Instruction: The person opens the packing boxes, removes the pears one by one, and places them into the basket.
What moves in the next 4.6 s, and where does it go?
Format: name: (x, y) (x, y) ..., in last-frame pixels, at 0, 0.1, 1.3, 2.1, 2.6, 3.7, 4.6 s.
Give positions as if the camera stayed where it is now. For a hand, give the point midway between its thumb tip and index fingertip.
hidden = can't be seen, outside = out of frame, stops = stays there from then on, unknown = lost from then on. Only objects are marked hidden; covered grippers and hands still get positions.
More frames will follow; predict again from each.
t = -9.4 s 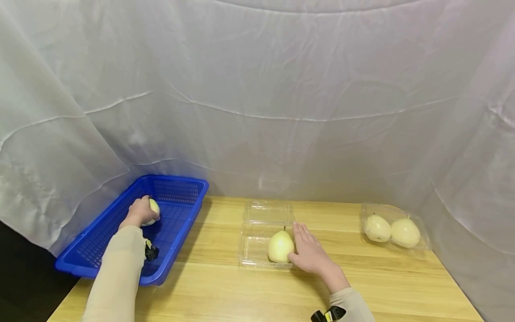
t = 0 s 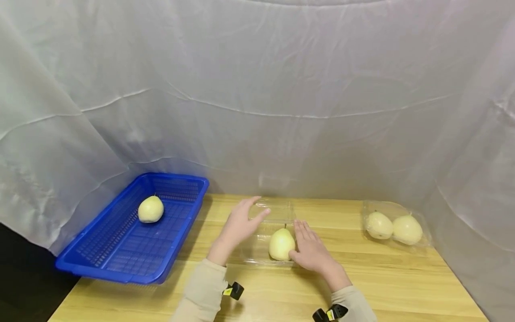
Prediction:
pale yellow pear: (282, 245) (282, 245) (282, 245) (281, 244) (277, 243) (273, 243) (272, 242)
left hand: (267, 203) (271, 206) (284, 227) (284, 233) (282, 237) (277, 243) (277, 243)

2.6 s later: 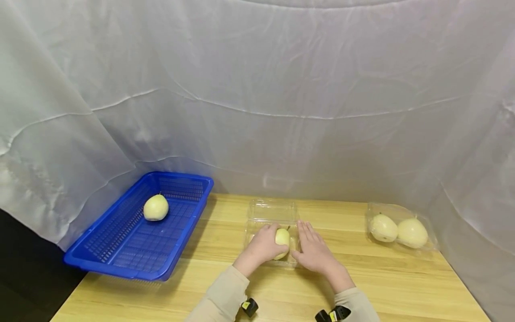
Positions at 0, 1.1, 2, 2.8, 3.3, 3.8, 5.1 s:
pale yellow pear: (280, 243) (276, 243) (275, 242) (273, 237) (269, 233) (267, 228) (248, 214)
left hand: (285, 238) (280, 243) (280, 243) (278, 239) (275, 234) (272, 229) (254, 214)

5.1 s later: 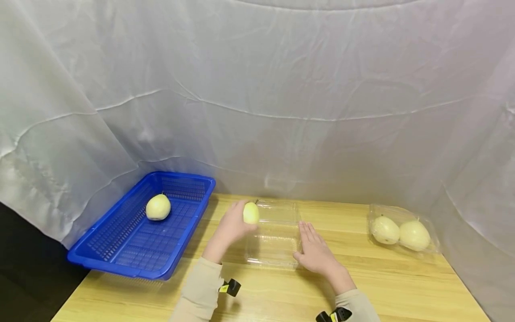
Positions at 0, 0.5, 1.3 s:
pale yellow pear: (249, 215) (240, 209) (224, 201)
left hand: (255, 214) (246, 208) (230, 198)

